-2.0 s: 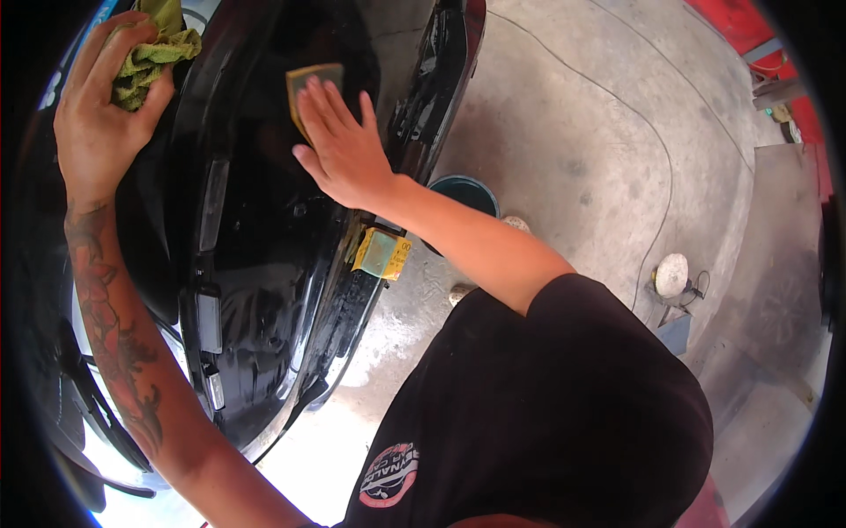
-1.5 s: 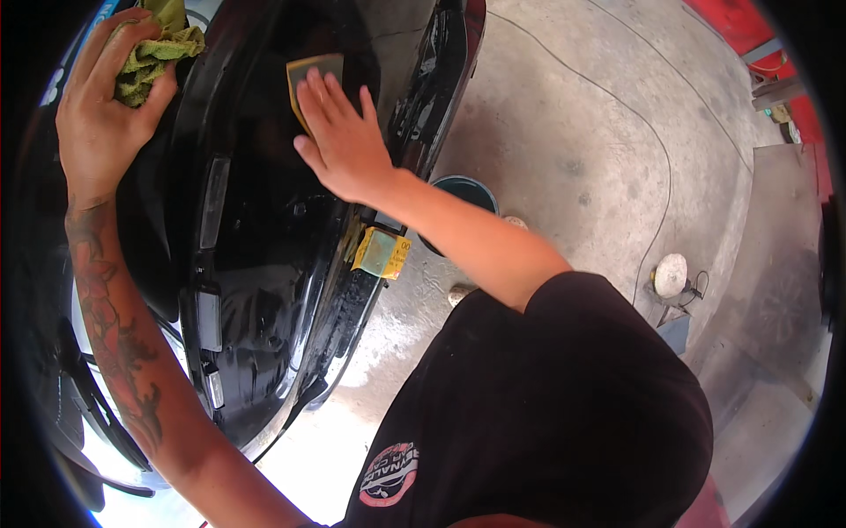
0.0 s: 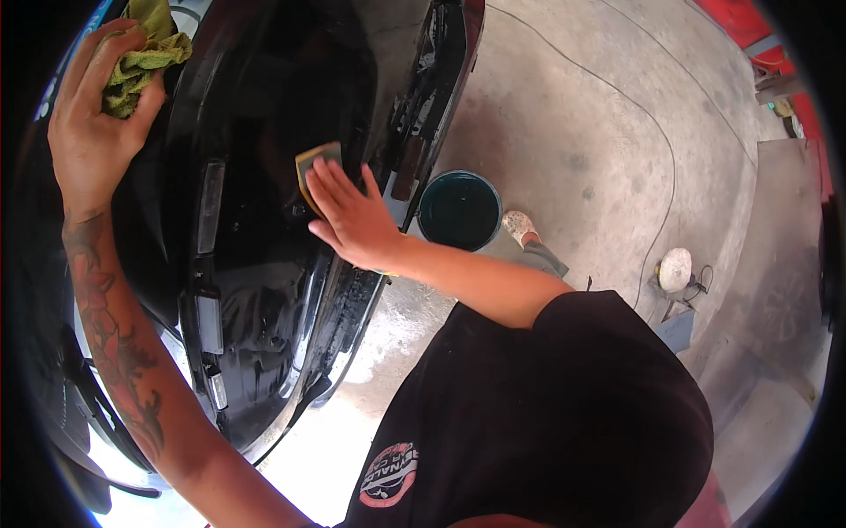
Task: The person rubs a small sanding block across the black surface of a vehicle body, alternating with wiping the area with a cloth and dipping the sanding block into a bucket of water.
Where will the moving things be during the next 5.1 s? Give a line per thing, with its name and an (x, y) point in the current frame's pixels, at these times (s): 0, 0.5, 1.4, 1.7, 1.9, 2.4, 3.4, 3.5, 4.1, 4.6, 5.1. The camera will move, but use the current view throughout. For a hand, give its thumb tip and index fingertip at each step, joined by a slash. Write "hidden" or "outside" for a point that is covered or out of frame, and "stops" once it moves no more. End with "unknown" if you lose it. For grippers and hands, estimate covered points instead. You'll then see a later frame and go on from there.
gray and yellow sanding block: (321, 176) (327, 141) (435, 158) (547, 133) (561, 139) (475, 225) (404, 307) (407, 318) (388, 327) (294, 322) (294, 291)
green cloth: (144, 58) (141, 59) (293, 86) (308, 215) (394, 289) (474, 431) (146, 413) (145, 406) (141, 358) stops
left hand: (140, 69)/(140, 28) (134, 70)/(133, 33) (321, 110)/(336, 91) (343, 222)/(347, 213) (403, 289)/(406, 271) (449, 433)/(455, 414) (130, 427)/(110, 422) unknown
right hand: (312, 223)/(311, 168) (307, 188)/(321, 133) (450, 153)/(431, 133) (562, 112)/(536, 115) (564, 131)/(549, 132) (466, 226)/(461, 220) (393, 301)/(399, 285) (401, 308)/(409, 297) (385, 331)/(380, 306) (301, 334)/(295, 313) (297, 315)/(299, 288)

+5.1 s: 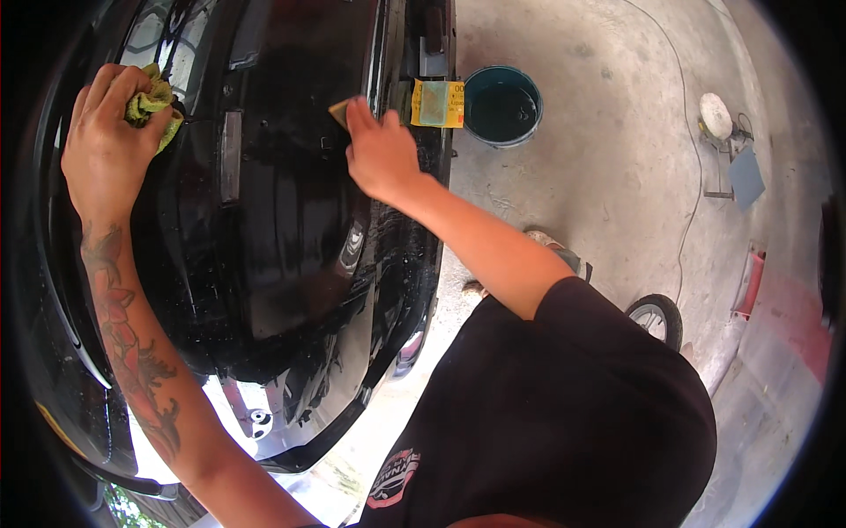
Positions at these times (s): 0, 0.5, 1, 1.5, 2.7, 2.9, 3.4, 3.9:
gray and yellow sanding block: (348, 115) (358, 124) (347, 162) (345, 136) (348, 124) (339, 153) (340, 110) (338, 163)
green cloth: (153, 106) (153, 105) (152, 107) (148, 111) (142, 113) (141, 117) (145, 110) (135, 125)
right hand: (354, 154)/(353, 108) (374, 148)/(366, 111) (360, 193)/(353, 144) (352, 178)/(355, 122) (348, 176)/(352, 119) (347, 193)/(346, 132) (341, 166)/(341, 110) (348, 199)/(342, 143)

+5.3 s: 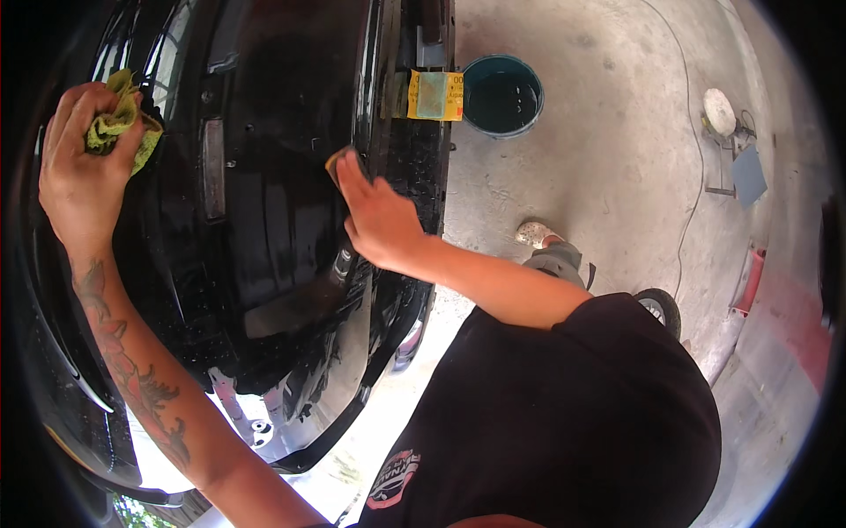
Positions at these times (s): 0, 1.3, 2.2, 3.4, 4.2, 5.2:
gray and yellow sanding block: (341, 166) (326, 123) (326, 122) (323, 121) (313, 116) (327, 105)
green cloth: (123, 121) (106, 146) (106, 146) (104, 143) (103, 143) (112, 153)
left hand: (109, 129)/(97, 104) (101, 137)/(86, 117) (104, 132)/(88, 121) (101, 134)/(86, 117) (100, 135)/(87, 112) (104, 155)/(94, 127)
right hand: (347, 210)/(341, 152) (335, 171)/(332, 112) (331, 170)/(332, 112) (331, 169)/(333, 108) (327, 162)/(321, 104) (330, 145)/(333, 95)

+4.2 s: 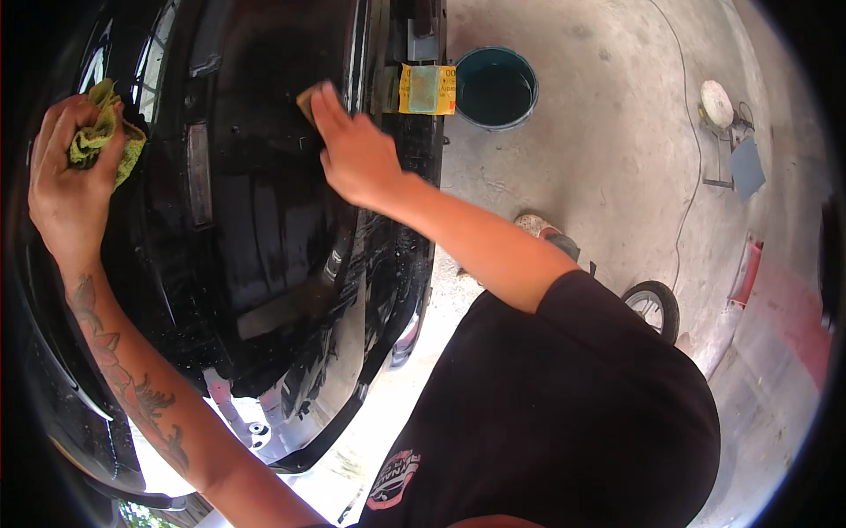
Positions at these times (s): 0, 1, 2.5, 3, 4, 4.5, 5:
gray and yellow sanding block: (315, 106) (329, 94) (261, 228) (265, 263) (254, 270) (291, 268) (316, 227)
green cloth: (104, 132) (113, 141) (132, 267) (126, 240) (132, 278) (134, 282) (131, 288)
left hand: (102, 124)/(88, 102) (105, 143)/(96, 116) (126, 258)/(112, 259) (121, 229)/(105, 235) (129, 266)/(111, 264) (132, 272)/(115, 273) (129, 279)/(111, 278)
right hand: (328, 151)/(323, 94) (331, 134)/(335, 85) (261, 287)/(249, 225) (265, 313)/(248, 252) (270, 318)/(235, 277) (304, 314)/(277, 270) (311, 269)/(307, 213)

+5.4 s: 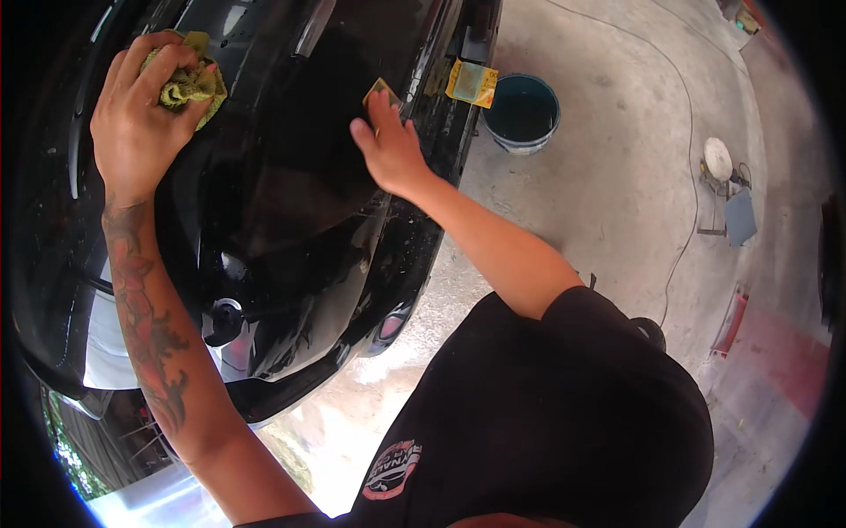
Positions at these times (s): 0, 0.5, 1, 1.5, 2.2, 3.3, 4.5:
gray and yellow sanding block: (381, 103) (369, 121) (357, 164) (360, 112) (333, 162) (323, 82) (315, 175)
right hand: (351, 122)/(377, 91) (339, 151)/(364, 113) (335, 203)/(348, 153) (337, 152)/(356, 102) (319, 208)/(318, 155) (283, 119)/(303, 72) (314, 230)/(300, 177)

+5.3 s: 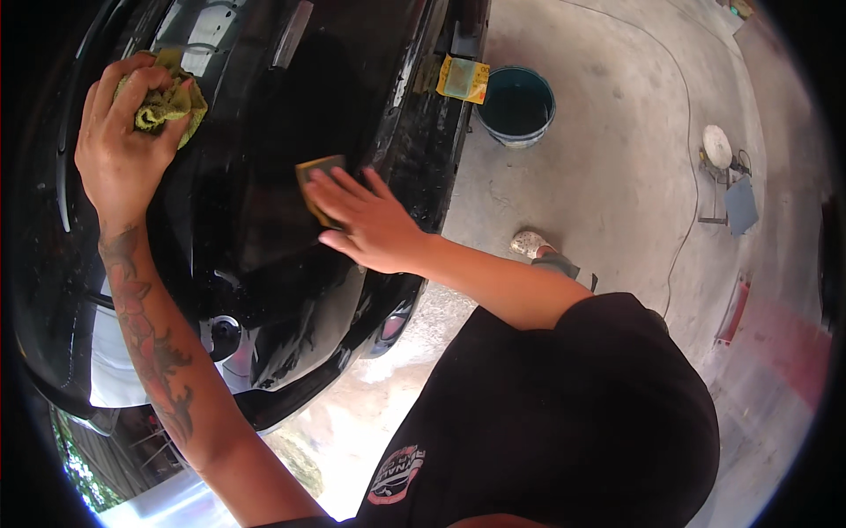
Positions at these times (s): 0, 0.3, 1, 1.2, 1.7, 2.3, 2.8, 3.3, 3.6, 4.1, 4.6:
gray and yellow sanding block: (322, 187) (345, 162) (367, 109) (344, 155) (354, 92) (318, 152) (307, 125) (312, 67) (296, 132) (294, 113) (284, 149)
right hand: (323, 236)/(312, 183) (319, 202)/(336, 154) (336, 136)/(358, 100) (325, 197)/(337, 147) (328, 119)/(351, 80) (297, 203)/(305, 140) (288, 181)/(293, 120) (281, 106)/(300, 51) (274, 184)/(280, 124) (271, 162)/(281, 104) (260, 212)/(267, 145)

